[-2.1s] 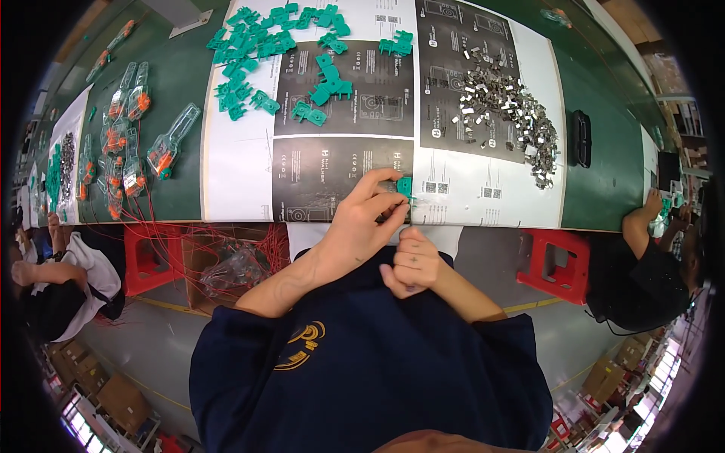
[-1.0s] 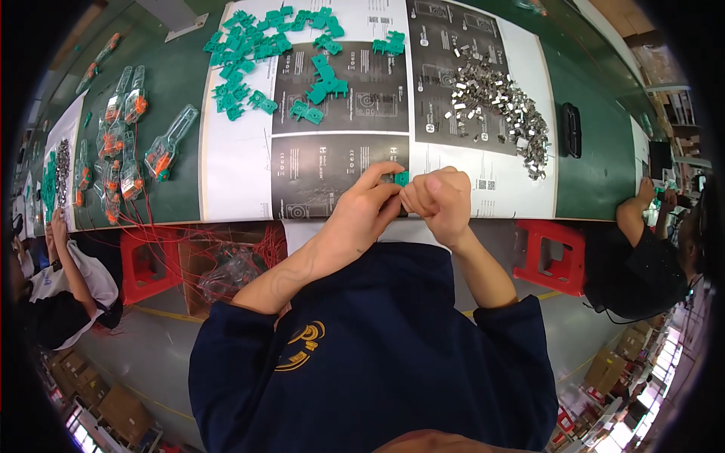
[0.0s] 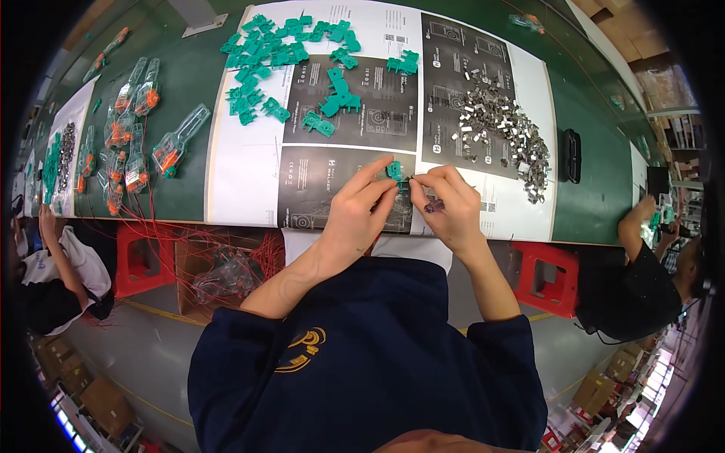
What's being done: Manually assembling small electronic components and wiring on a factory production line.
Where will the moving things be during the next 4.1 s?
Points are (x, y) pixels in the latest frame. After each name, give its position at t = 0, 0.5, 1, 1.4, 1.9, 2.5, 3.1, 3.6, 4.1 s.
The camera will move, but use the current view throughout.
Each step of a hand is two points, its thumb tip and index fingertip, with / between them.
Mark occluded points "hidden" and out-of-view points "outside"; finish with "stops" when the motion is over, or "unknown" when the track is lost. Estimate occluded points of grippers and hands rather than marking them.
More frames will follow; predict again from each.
green plastic housing: (394, 172) (395, 173) (396, 175) (394, 179) (395, 191) (397, 192) (394, 197) stops
small screwdriver: (435, 206) (430, 207) (431, 214) (436, 206) (429, 206) (431, 209) (434, 227) (402, 232) (409, 216)
red wire: hidden hidden hidden hidden (367, 267) (356, 244) (355, 277) hidden hidden
small metal clip: (409, 179) (408, 179) (406, 191) (406, 189) (405, 195) hidden hidden hidden hidden
left hand: (393, 192)/(393, 182) (393, 193)/(394, 182) (399, 199)/(403, 186) (395, 200)/(400, 191) (397, 203)/(400, 178) (393, 204)/(401, 177) (394, 216)/(395, 196) (376, 233)/(390, 212) (374, 233)/(388, 212)
right hand: (416, 185)/(419, 179) (413, 185)/(418, 182) (414, 196)/(415, 188) (415, 195)/(418, 189) (416, 201)/(418, 191) (414, 196)/(416, 188) (412, 226)/(425, 224) (381, 265)/(403, 277) (450, 231)/(450, 251)

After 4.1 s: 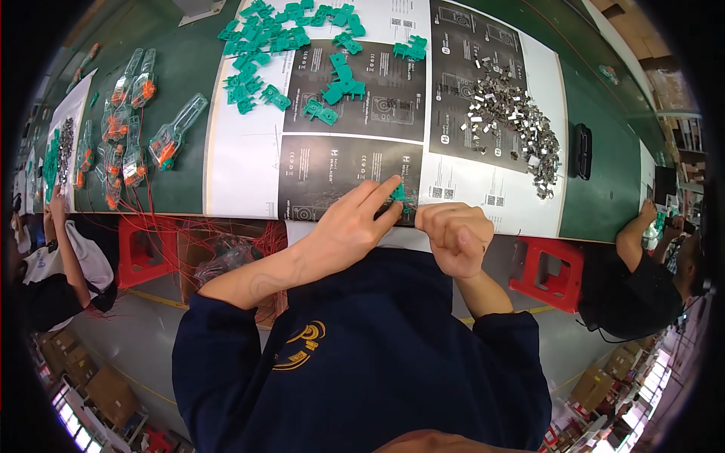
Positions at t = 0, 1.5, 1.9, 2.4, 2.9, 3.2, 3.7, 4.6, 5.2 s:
green plastic housing: (398, 193) (400, 184) (402, 191) (407, 215) (417, 202) (615, 106) hidden hidden hidden
small screwdriver: (416, 210) (442, 224) (458, 214) (441, 227) (458, 211) (561, 162) (615, 135) (510, 12) (507, 141)
clear and orange plastic clamp: (172, 134) (172, 134) (172, 134) (172, 134) (172, 134) (175, 125) outside outside outside
clear and orange plastic clamp: hidden hidden hidden outside outside outside outside (367, 6) (165, 85)
red wire: hidden hidden (343, 249) (343, 288) (320, 288) (498, 65) outside outside hidden
red wire: hidden hidden hidden hidden (514, 0) (514, 0) (514, 0) outside (397, 149)
left hand: (379, 225)/(393, 203) (389, 203)/(384, 197) (390, 207)/(398, 182) (390, 226)/(406, 205) (354, 197)/(360, 164) (181, 136)/(161, 121) outside (364, 24)/outside (277, 139)/(296, 113)
right hand: (458, 229)/(457, 248) (409, 201)/(412, 203) (419, 199)/(411, 210) (408, 225)/(410, 211) (428, 210)/(440, 206) (622, 108)/(611, 114) (624, 107)/(619, 110) outside (482, 84)/(454, 118)

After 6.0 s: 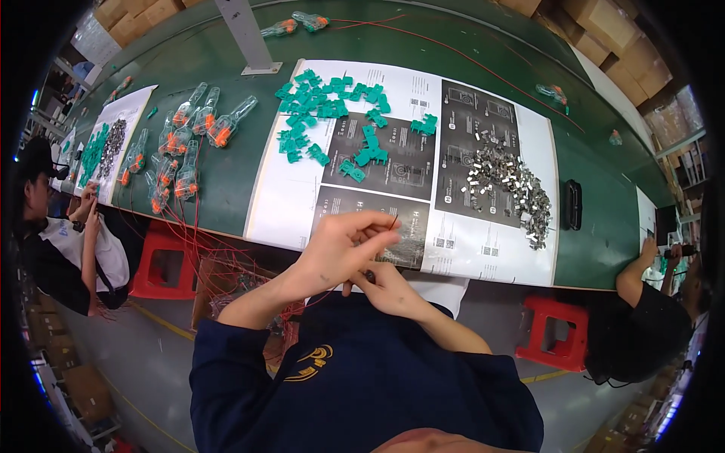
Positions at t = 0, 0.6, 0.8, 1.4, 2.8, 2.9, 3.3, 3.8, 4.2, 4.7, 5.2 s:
green plastic housing: (351, 171) (351, 171) (351, 171) (350, 169) (417, 226) stops
small screwdriver: (372, 275) (445, 252) (427, 258) hidden (456, 278) (456, 278) (452, 280) (449, 283) (446, 286) (442, 294) (426, 267)
red wire: (323, 297) (351, 299) (387, 239) (379, 246) (420, 255) (419, 255) (418, 254) (418, 255) (418, 256) (413, 259) (366, 267)
small metal clip: hidden hidden hidden hidden (430, 250) (430, 250) (428, 251) (425, 255) (423, 258) (419, 263) (415, 236)
left hand: (389, 243)/(394, 226) (396, 249)/(403, 244) (390, 253)/(396, 242) (373, 256)/(375, 244) (419, 265)/(415, 258) (418, 266)/(414, 259) (417, 265)/(413, 258) (416, 267)/(413, 258) (414, 266)/(413, 257) (412, 265)/(418, 256) (402, 236)/(405, 228)
right hand: (350, 271)/(343, 278) (407, 240)/(401, 228) (398, 236)/(395, 232) (367, 193)/(361, 180) (435, 256)/(440, 251) stops

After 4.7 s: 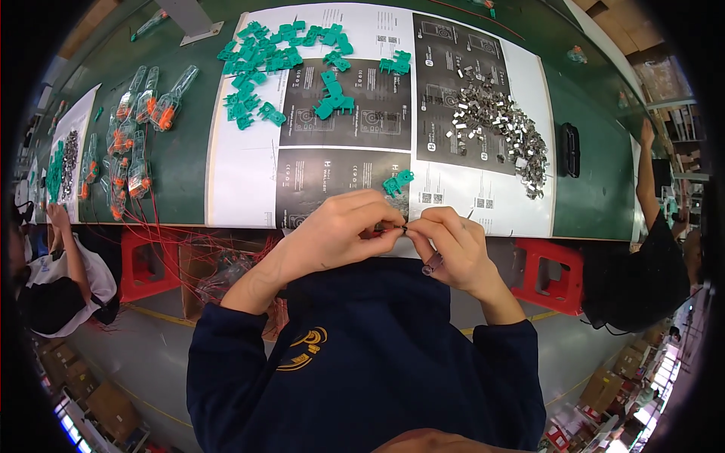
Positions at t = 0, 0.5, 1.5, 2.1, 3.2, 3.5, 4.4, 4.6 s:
green plastic housing: (398, 182) (398, 182) (399, 191) (401, 197) (403, 198) (403, 196) (400, 192) (399, 191)
small screwdriver: (434, 262) (413, 229) (416, 276) (414, 219) (426, 212) (446, 212) (492, 177) (490, 170)
red wire: (397, 229) (343, 241) hidden hidden hidden hidden hidden hidden
small metal clip: (404, 229) (396, 194) hidden hidden hidden hidden hidden hidden
left hand: (397, 232)/(402, 221) (381, 195)/(384, 186) (396, 219)/(399, 209) (396, 213)/(400, 206) (397, 213)/(402, 208) (401, 213)/(404, 206) stops
right hand: (414, 231)/(417, 225) (402, 204)/(406, 198) (390, 249)/(406, 260) (436, 261)/(442, 266) (463, 181)/(452, 226) (435, 186)/(447, 223) (476, 168)/(476, 161) (471, 159)/(470, 151)

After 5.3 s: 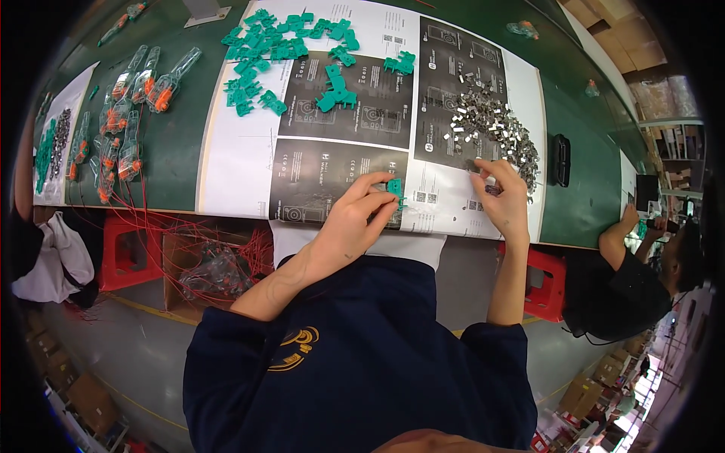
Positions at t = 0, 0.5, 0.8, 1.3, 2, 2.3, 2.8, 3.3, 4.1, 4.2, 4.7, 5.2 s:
green plastic housing: (394, 189) (401, 190) (401, 191) (400, 190) (405, 192) (402, 192) (398, 204) (400, 204) (396, 206) stops
small screwdriver: (493, 189) (444, 224) (434, 227) (427, 233) (426, 239) (437, 218) (426, 230) (424, 228) (427, 219) (411, 229) (409, 227) (411, 221)
small metal clip: (473, 165) (419, 199) (410, 202) (406, 204) (408, 209) (406, 202) hidden hidden hidden hidden hidden hidden
left hand: (393, 207)/(394, 198) (397, 210)/(399, 201) (398, 211)/(400, 202) (397, 209)/(400, 201) (399, 212)/(406, 201) (397, 212)/(404, 204) (397, 218)/(402, 197) (399, 218)/(404, 196) (393, 232)/(394, 214) (389, 233)/(392, 215) (372, 235)/(391, 214) (377, 238)/(386, 216)
right hand: (475, 178)/(479, 168) (425, 201)/(428, 198) (417, 206)/(421, 202) (413, 210)/(416, 204) (418, 215)/(418, 207) (415, 209)/(418, 202) (414, 212)/(418, 206) (414, 209)/(416, 204) (412, 273)/(428, 265) (391, 282)/(415, 282) (412, 279)/(429, 279) (459, 236)/(456, 259)

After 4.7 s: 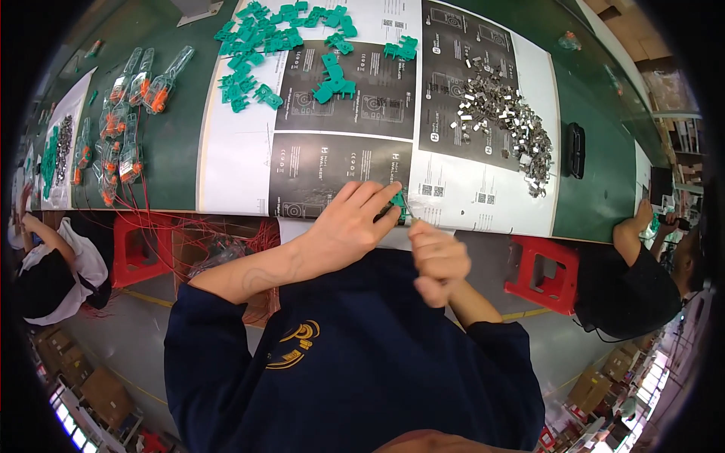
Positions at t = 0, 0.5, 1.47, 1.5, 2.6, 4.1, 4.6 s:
green plastic housing: (399, 203) (401, 203) (396, 198) (397, 200) (393, 205) (633, 143) (622, 118)
small screwdriver: (413, 221) (414, 216) (461, 203) (453, 209) (446, 223) (612, 172) (610, 135)
clear and orange plastic clamp: (165, 83) (165, 83) (165, 83) (165, 83) (165, 83) (167, 77) outside
red wire: hidden hidden hidden hidden (364, 211) (500, 54) outside
left hand: (375, 229)/(395, 207) (380, 232)/(390, 209) (388, 225)/(395, 209) (390, 226)/(395, 208) (380, 215)/(380, 209) (171, 86)/(153, 81) outside
right hand: (415, 277)/(435, 275) (464, 234)/(462, 256) (440, 189)/(440, 207) (430, 197)/(430, 210) (409, 210)/(407, 217) (634, 146)/(624, 142) (626, 114)/(618, 112)

